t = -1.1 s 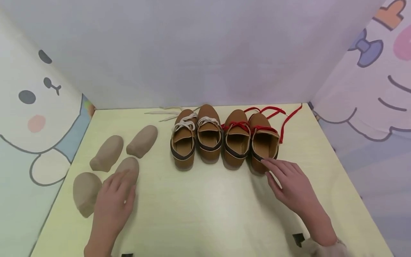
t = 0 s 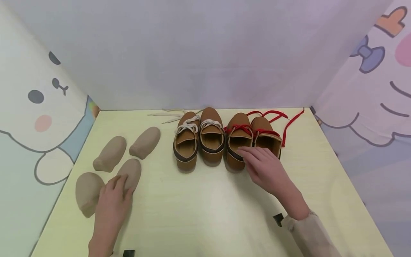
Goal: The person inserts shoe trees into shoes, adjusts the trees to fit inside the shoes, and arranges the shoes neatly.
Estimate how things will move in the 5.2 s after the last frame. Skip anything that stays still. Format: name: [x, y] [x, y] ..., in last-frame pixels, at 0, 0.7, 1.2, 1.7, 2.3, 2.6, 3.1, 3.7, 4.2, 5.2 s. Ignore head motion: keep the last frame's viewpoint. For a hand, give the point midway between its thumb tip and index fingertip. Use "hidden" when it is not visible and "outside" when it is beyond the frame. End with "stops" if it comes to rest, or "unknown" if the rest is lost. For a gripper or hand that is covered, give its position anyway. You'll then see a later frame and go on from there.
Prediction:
beige cardboard shoe tree: [128, 176] [136, 176] [143, 172] [151, 166] [161, 161] [166, 158] [175, 158] [180, 157] [184, 152] [189, 147]
left hand: [126, 185] [131, 185] [140, 182] [146, 176] [158, 171] [163, 169] [171, 164] [176, 158] [182, 152] [188, 145]
right hand: [241, 158] [225, 151] [214, 145] [202, 140] [193, 137] [189, 139] [188, 138] [187, 136] [186, 134] [185, 132]

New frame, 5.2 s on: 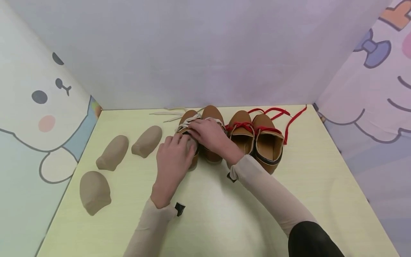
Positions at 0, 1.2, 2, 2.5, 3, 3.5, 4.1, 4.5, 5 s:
left hand: [189, 143] [192, 141] [191, 139] [188, 142] [182, 143] [181, 144] stops
right hand: [187, 131] [188, 130] [188, 130] [190, 133] [188, 138] stops

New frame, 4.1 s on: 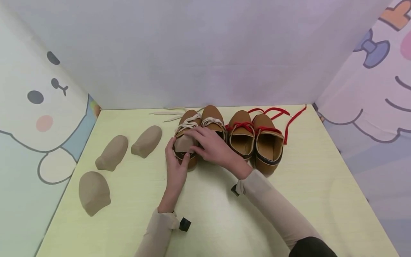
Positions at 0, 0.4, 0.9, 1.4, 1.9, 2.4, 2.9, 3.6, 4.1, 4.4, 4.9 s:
left hand: [181, 145] [180, 147] [181, 147] [182, 148] [183, 148] [178, 144] [177, 140] [179, 139] [183, 137] stops
right hand: [185, 142] [186, 141] [187, 141] [187, 141] [188, 142] [188, 143] [190, 146] [186, 141] [189, 134] stops

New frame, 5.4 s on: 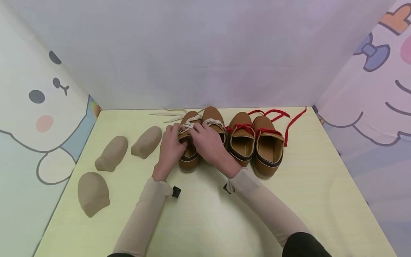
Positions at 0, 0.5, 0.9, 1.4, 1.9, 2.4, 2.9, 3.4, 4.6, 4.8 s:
beige cardboard shoe tree: [146, 142] [146, 142] [146, 142] [146, 142] [146, 142] [146, 142] [153, 136] [150, 140] stops
left hand: [183, 137] [184, 136] [184, 134] [184, 133] [184, 134] [178, 132] [153, 136] [144, 142] [144, 146] [144, 145]
right hand: [191, 135] [190, 134] [189, 133] [189, 132] [189, 132] [189, 132] [190, 134] [198, 134] [212, 132] [213, 132]

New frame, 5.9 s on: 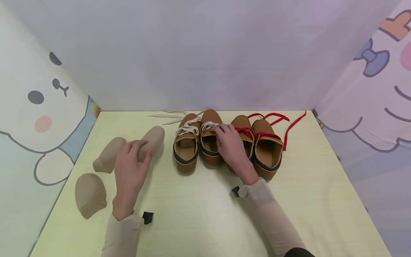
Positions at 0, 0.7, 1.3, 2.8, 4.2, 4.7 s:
beige cardboard shoe tree: [152, 143] [157, 143] [164, 145] [198, 150] [212, 146] [215, 146]
left hand: [145, 148] [149, 149] [158, 150] [196, 152] [216, 141] [220, 138]

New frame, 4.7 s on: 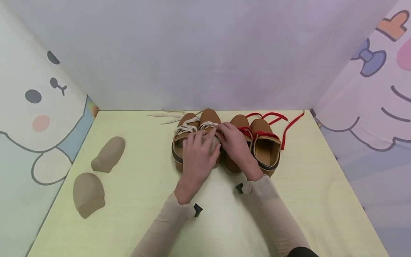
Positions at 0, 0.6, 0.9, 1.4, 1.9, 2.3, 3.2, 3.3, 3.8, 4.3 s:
left hand: [218, 137] [213, 137] [208, 139] [209, 141] [199, 132] [201, 132] stops
right hand: [215, 132] [217, 134] [218, 137] [216, 143] [215, 144] [214, 145] [208, 147] [208, 146] [212, 143] [212, 141]

